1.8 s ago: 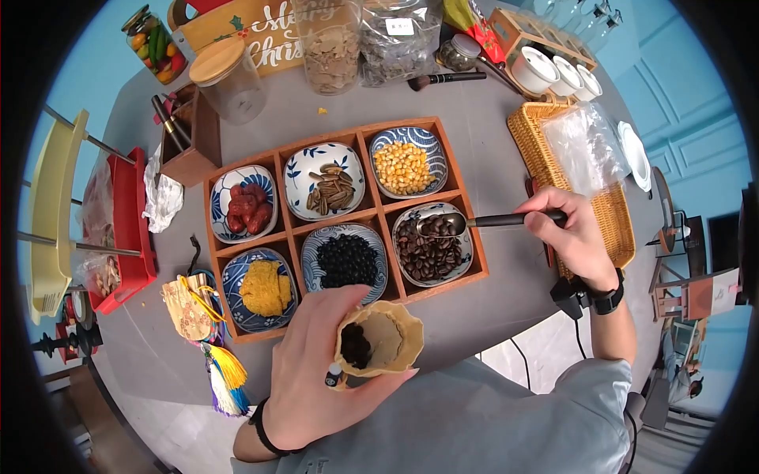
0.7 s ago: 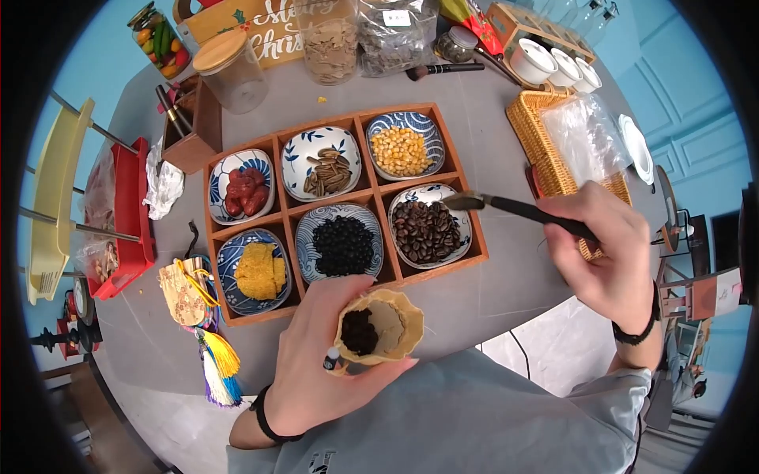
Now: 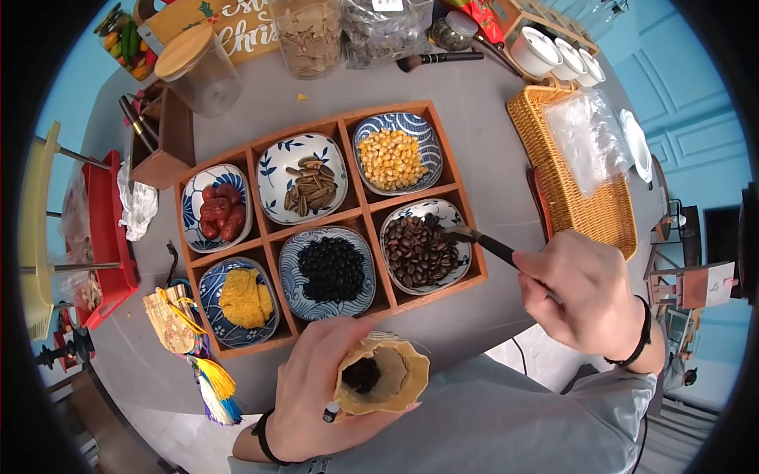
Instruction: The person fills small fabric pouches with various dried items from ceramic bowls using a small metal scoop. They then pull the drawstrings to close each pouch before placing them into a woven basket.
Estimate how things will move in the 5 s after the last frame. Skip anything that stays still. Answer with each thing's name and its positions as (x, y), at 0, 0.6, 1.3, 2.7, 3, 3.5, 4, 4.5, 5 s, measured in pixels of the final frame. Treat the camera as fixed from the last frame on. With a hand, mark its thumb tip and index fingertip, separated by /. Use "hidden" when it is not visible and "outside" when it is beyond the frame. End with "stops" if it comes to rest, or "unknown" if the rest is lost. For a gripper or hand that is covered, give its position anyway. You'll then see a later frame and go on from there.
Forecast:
tan fabric drawstring pouch: (379, 374) (373, 375) (375, 350) (391, 365) (378, 376) (377, 371) (410, 350) (373, 373) (375, 388)
metal scoop with black handle: (498, 249) (482, 251) (510, 237) (491, 225) (475, 246) (489, 230) (522, 326) (494, 230) (502, 259)
left hand: (404, 402)/(370, 323) (400, 401)/(362, 326) (400, 382)/(359, 305) (427, 384)/(376, 321) (410, 395)/(367, 335) (404, 399)/(366, 334) (431, 381)/(392, 306) (412, 399)/(372, 328) (398, 405)/(371, 346)
right hand: (532, 276)/(529, 260) (514, 253)/(509, 248) (559, 242)/(550, 234) (526, 238)/(518, 224) (509, 249)/(500, 241) (533, 231)/(520, 227) (573, 334)/(568, 318) (536, 254)/(530, 237) (534, 280)/(532, 272)

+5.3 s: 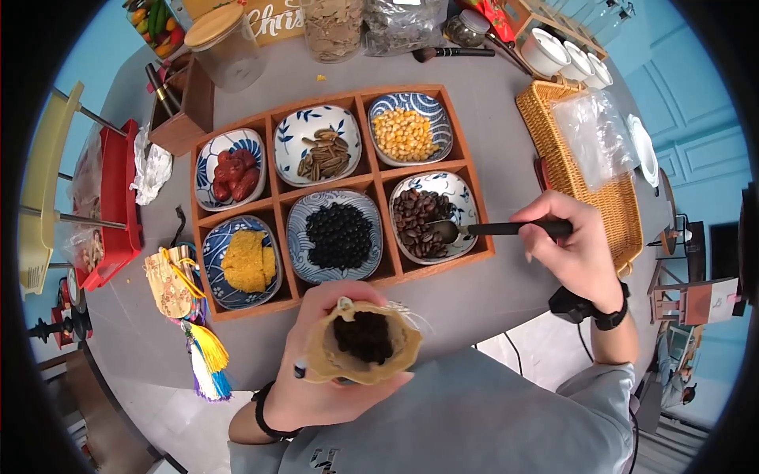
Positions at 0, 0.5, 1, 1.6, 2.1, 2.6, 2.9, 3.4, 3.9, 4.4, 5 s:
tan fabric drawstring pouch: (362, 341) (346, 315) (395, 300) (373, 326) (373, 331) (389, 330) (391, 331) (391, 324) (397, 319) (388, 335) (392, 332)
metal scoop with black handle: (491, 229) (486, 217) (543, 213) (519, 269) (479, 195) (502, 210) (485, 220) (491, 211) (521, 285) (498, 192) (498, 192)
left hand: (406, 382)/(369, 297) (404, 390)/(372, 264) (415, 336)/(380, 246) (395, 360)/(360, 267) (393, 363)/(355, 278) (417, 358)/(374, 279) (422, 358)/(377, 282) (422, 350)/(377, 276) (428, 347)/(382, 268) (422, 362)/(376, 291) (421, 360)/(379, 285)
right hand: (525, 232)/(519, 227) (522, 213)/(511, 209) (595, 202)/(582, 200) (593, 285)/(597, 262) (522, 229)/(512, 207) (535, 227)/(530, 213) (518, 222)/(511, 215) (532, 207)/(521, 202) (582, 282)/(577, 266) (539, 214)/(532, 194) (539, 213)/(529, 197)

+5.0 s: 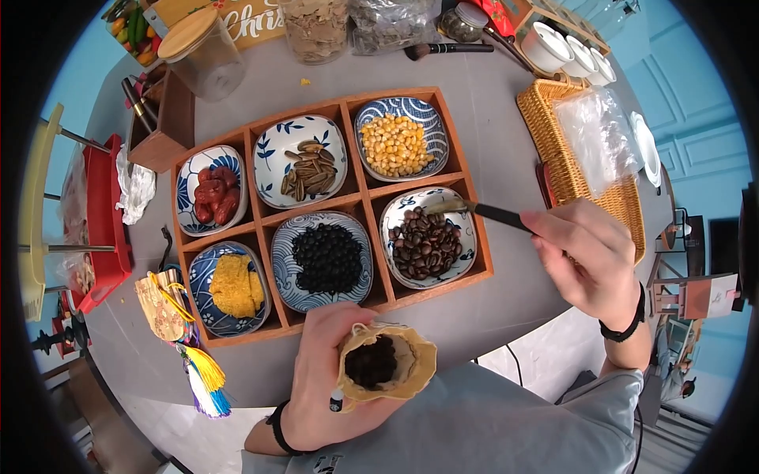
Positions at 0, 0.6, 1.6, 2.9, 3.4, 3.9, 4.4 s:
tan fabric drawstring pouch: (384, 363) (367, 363) (391, 347) (365, 353) (363, 350) (371, 343) (374, 347)
metal scoop with black handle: (498, 214) (480, 232) (486, 341) (484, 236) (482, 233) (522, 272) (518, 221)
left hand: (416, 385)/(369, 320) (406, 377)/(346, 316) (420, 368)/(371, 301) (389, 369)/(341, 302) (402, 372)/(336, 301) (405, 368)/(347, 298) (408, 371)/(354, 305)
right hand: (543, 238)/(533, 222) (516, 228)/(505, 224) (563, 336)/(567, 315) (524, 234)/(513, 228) (526, 225)/(515, 221) (588, 257)/(575, 243) (581, 247)/(576, 228)

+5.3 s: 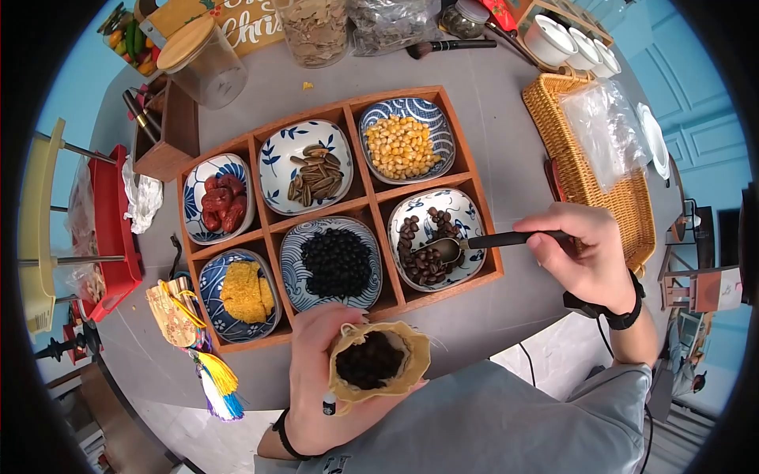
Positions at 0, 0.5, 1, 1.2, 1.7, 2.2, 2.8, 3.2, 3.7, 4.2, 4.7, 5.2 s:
tan fabric drawstring pouch: (377, 360) (372, 359) (375, 354) (380, 350) (389, 361) (380, 379) (377, 378) (378, 377) (383, 363) (386, 359) (382, 364) (379, 366)
metal scoop with black handle: (491, 241) (483, 233) (505, 219) (531, 227) (551, 278) (506, 250) (487, 234) (483, 234) (534, 224) (540, 306) (491, 236) (502, 246)
right hand: (537, 238)/(522, 227) (525, 224)/(512, 222) (553, 205)/(537, 205) (586, 210)/(570, 208) (617, 301)/(618, 286) (551, 264)/(542, 250) (527, 233)/(514, 225) (527, 226)/(512, 224) (594, 212)/(577, 209) (618, 297)/(611, 285) (546, 242)/(531, 228) (549, 252)/(539, 240)

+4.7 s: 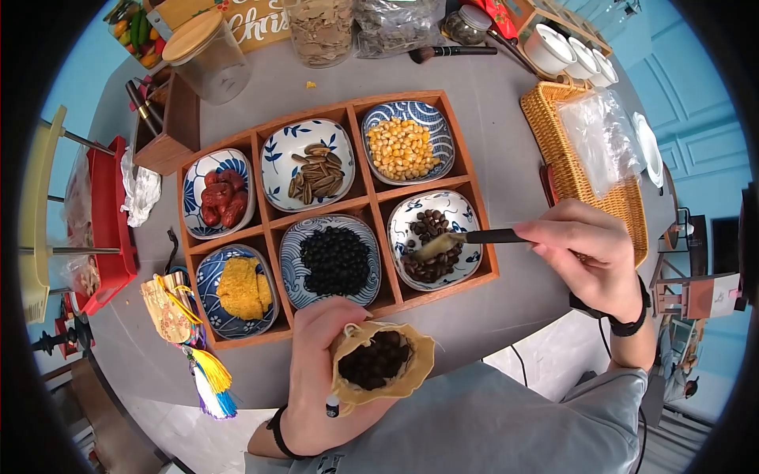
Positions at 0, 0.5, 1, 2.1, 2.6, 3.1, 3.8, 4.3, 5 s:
tan fabric drawstring pouch: (381, 361) (378, 363) (374, 366) (392, 356) (388, 361) (385, 362) (378, 360) (385, 356) (383, 414)
metal scoop with black handle: (489, 237) (499, 247) (488, 248) (501, 343) (495, 216) (498, 224) (490, 243) (540, 270) (544, 195)
left hand: (409, 374)/(362, 314) (410, 377)/(352, 317) (404, 374)/(352, 316) (420, 371)/(373, 309) (421, 373)/(369, 316) (420, 375)/(366, 316) (412, 370)/(359, 311) (421, 367)/(366, 309) (433, 415)/(376, 363)
right hand: (542, 244)/(528, 229) (544, 254)/(536, 242) (527, 246)/(515, 241) (577, 342)/(571, 319) (542, 245)/(532, 226) (543, 247)/(534, 230) (531, 238)/(515, 236) (607, 266)/(587, 252) (579, 241)/(580, 211)

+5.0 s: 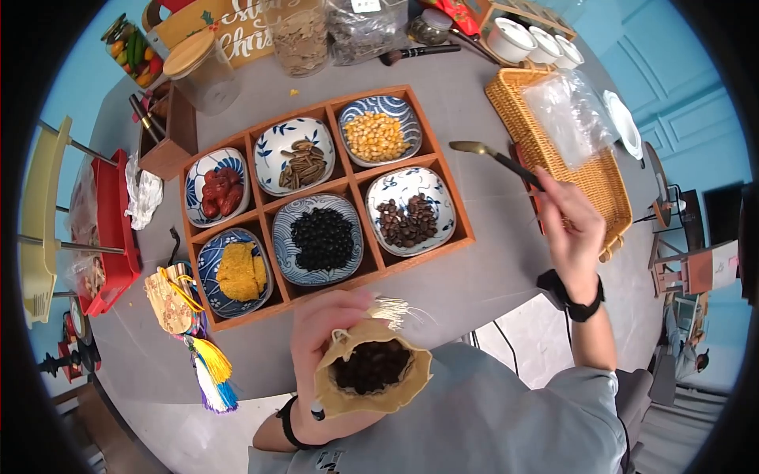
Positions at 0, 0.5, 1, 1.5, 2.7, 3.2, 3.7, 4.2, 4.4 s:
tan fabric drawstring pouch: (371, 370) (394, 375) (427, 358) (456, 336) (465, 330) (466, 330) (464, 330) (464, 338) (455, 330)
metal scoop with black handle: (506, 161) (490, 178) (485, 188) stops
left hand: (423, 374)/(358, 311) (442, 382)/(388, 339) (455, 361)/(417, 331) (470, 354)/(441, 316) (427, 358)/(432, 343) (422, 358)/(425, 348) (414, 359)/(417, 357) (427, 351)/(428, 348) (416, 343)/(417, 337)
right hand: (547, 200)/(542, 171) (512, 219)/(518, 208) (504, 328)/(528, 299) (476, 358)/(488, 347) (495, 316)/(501, 308) (509, 313)/(521, 304) (514, 306)/(527, 301) (501, 307)/(506, 304) (499, 307)/(504, 304)

